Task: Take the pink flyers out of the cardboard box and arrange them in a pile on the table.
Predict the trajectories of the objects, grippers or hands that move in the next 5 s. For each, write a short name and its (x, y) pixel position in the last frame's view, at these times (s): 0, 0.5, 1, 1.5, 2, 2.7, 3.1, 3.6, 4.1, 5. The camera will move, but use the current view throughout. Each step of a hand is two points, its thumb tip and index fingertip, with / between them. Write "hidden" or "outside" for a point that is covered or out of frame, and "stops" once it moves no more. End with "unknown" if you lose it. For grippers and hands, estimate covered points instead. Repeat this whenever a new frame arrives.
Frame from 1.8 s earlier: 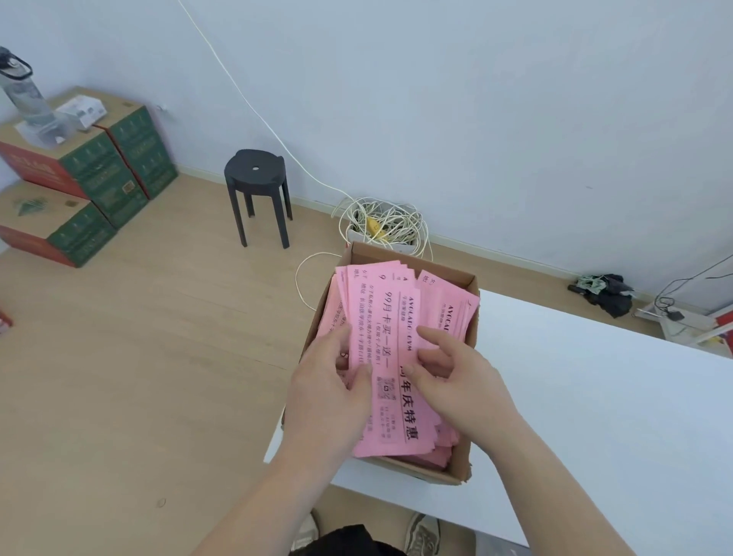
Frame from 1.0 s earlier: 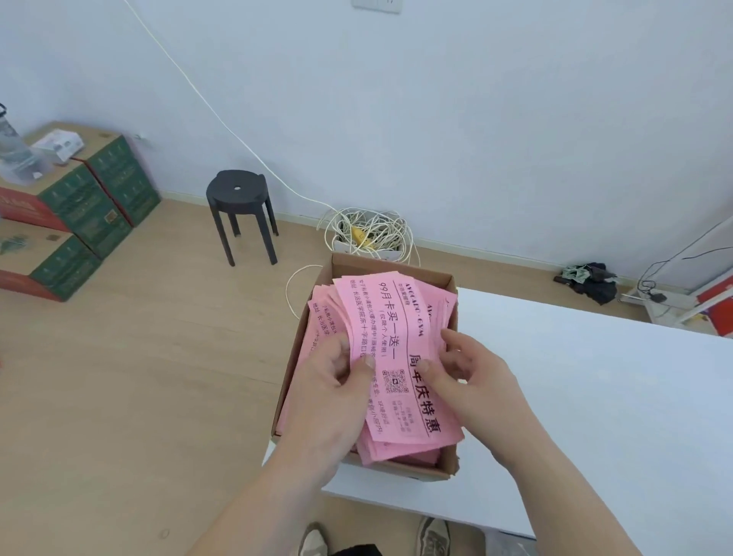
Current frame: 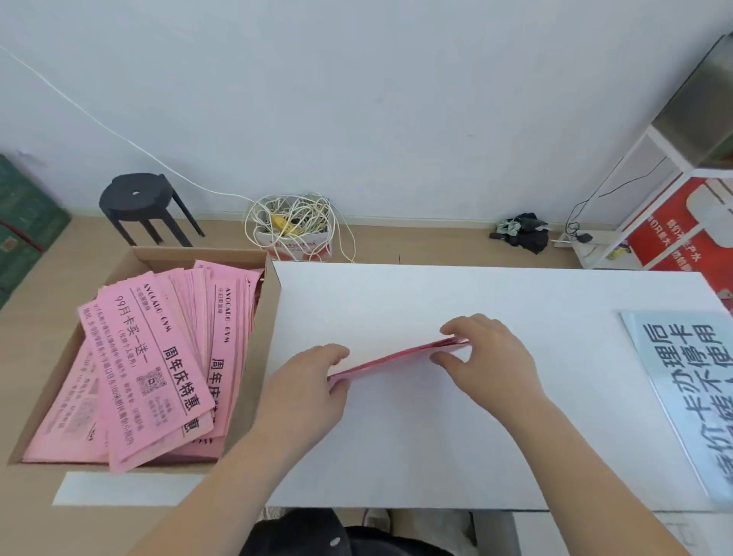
bunch of pink flyers: (397, 358) (378, 341) (385, 360) (382, 342) (381, 342) (386, 375) (384, 379) (373, 379) (368, 375) (369, 375)
left hand: (340, 375)/(349, 355) (328, 368)/(324, 354) (338, 367)/(313, 322) (338, 352)/(330, 338) (329, 352)/(331, 336) (328, 365)/(327, 339) (329, 394)/(333, 365) (322, 415)/(329, 384) (329, 430)/(344, 400) (319, 430)/(318, 395)
right hand: (437, 351)/(440, 335) (433, 345)/(433, 324) (444, 369)/(433, 359) (429, 343)/(434, 320) (439, 351)/(429, 327) (448, 372)/(447, 347) (380, 385)/(388, 361) (367, 375)/(393, 404) (370, 363)/(392, 392) (345, 376)/(363, 384)

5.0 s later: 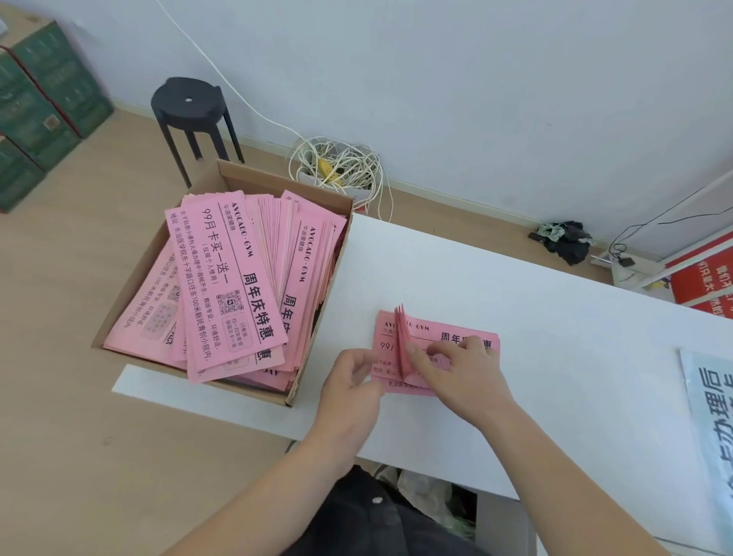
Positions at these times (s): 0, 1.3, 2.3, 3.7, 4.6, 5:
bunch of pink flyers: (435, 350) (440, 354) (468, 343) (441, 333) (605, 312) (601, 307)
left hand: (378, 389)/(383, 356) (405, 398)/(415, 348) (399, 336)/(398, 332) (379, 324)/(396, 306) (564, 283)/(564, 270) (574, 326)/(566, 277)
right hand: (412, 345)/(419, 356) (425, 346)/(416, 374) (532, 353)/(521, 333) (507, 350)/(495, 311) (670, 311)/(670, 288) (618, 345)/(640, 306)

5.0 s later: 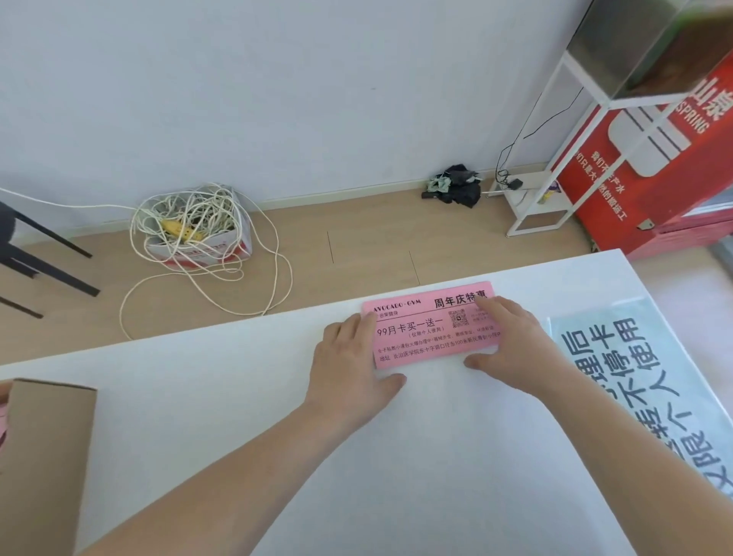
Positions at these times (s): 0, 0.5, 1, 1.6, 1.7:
bunch of pink flyers: (431, 326) (432, 315) (440, 315) (452, 310) (453, 312)
left hand: (403, 372)/(378, 312) (401, 353)/(389, 338) (406, 347)/(396, 342) (419, 355)/(412, 334) (400, 372)/(397, 340)
right hand: (466, 360)/(477, 298) (474, 340)/(466, 311) (483, 335)/(476, 306) (489, 330)/(487, 298) (457, 334)/(452, 309)

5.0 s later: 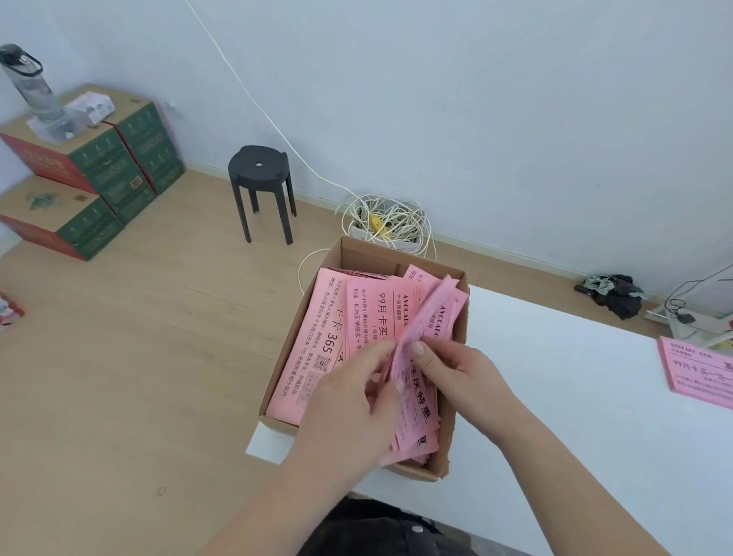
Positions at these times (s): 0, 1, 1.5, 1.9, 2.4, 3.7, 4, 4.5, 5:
bunch of pink flyers: (412, 361) (628, 449) (601, 443) (595, 435) (575, 454) (585, 458) (588, 458) (585, 456) (631, 425)
left hand: (401, 375)/(414, 338) (571, 419)/(581, 385) (541, 432)/(547, 412) (536, 423)/(541, 409) (521, 430)/(527, 419) (512, 437)/(512, 427) (514, 424)/(525, 435) (553, 421)/(547, 433) (568, 386)/(579, 383)
right hand: (414, 341)/(408, 358) (667, 429)/(645, 422) (673, 473)/(676, 463) (653, 470)/(645, 457) (591, 484)/(583, 449) (603, 452)/(603, 500) (599, 452)/(597, 496) (583, 480)/(564, 444) (688, 466)/(683, 442)

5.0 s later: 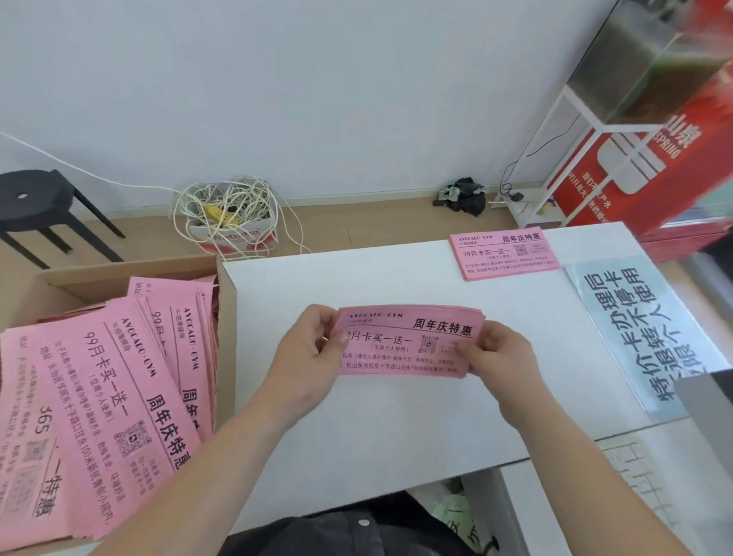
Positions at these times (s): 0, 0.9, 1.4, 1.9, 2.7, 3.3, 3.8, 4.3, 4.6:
bunch of pink flyers: (409, 340) (456, 282) (492, 268) (492, 273) (487, 276) (490, 277) (499, 263) (499, 253) (499, 253)
bunch of pink flyers: (114, 413) (114, 413) (114, 413) (114, 413) (114, 413) (114, 413) (114, 413) (114, 413) (148, 401)
left hand: (340, 333)/(347, 326) (408, 272)/(414, 272) (471, 253)/(467, 252) (486, 275)/(469, 240) (487, 277)/(482, 219) (487, 274)/(481, 228) (471, 268)/(463, 233) (252, 316)/(256, 292) (10, 458)/(24, 432)
right hand: (466, 351)/(459, 332) (527, 273)/(513, 268) (562, 243)/(545, 241) (529, 279)/(540, 232) (525, 276)/(511, 213) (525, 275)/(512, 218) (486, 251)/(479, 224) (280, 276)/(271, 264) (152, 376)/(144, 356)

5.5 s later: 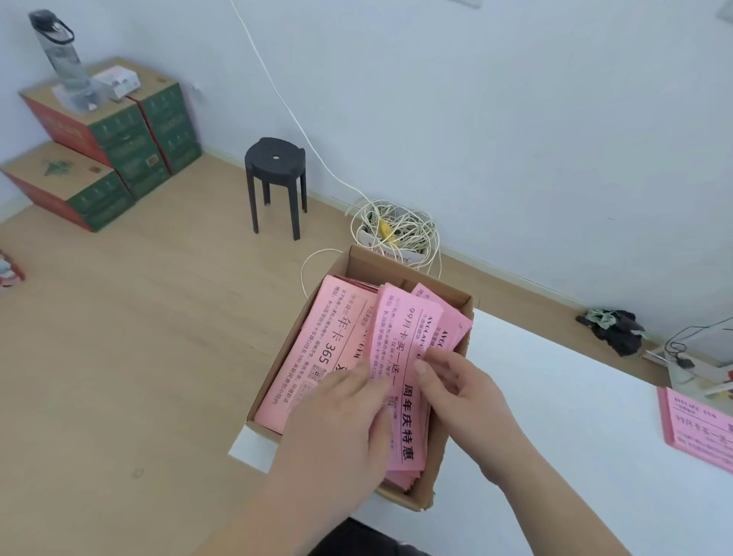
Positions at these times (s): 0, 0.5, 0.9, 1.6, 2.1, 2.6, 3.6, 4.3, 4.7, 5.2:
bunch of pink flyers: (401, 377) (405, 376) (408, 378) (416, 387) (401, 382) (399, 382) (401, 379) (624, 454) (595, 495) (572, 536)
left hand: (383, 411)/(393, 393) (375, 429)/(398, 410) (368, 430)/(388, 400) (397, 447)/(427, 410) (369, 420)/(381, 386) (376, 426)/(388, 376) (383, 376)/(396, 367) (548, 417)/(533, 328) (523, 452)/(539, 454) (499, 456)/(509, 442)
right hand: (416, 365)/(421, 348) (414, 369)/(417, 357) (412, 366)/(415, 360) (429, 352)/(410, 370) (393, 372)/(403, 375) (404, 367)/(403, 373) (423, 370)/(427, 342) (633, 425)/(610, 419) (636, 493)/(629, 480) (561, 536)/(583, 477)

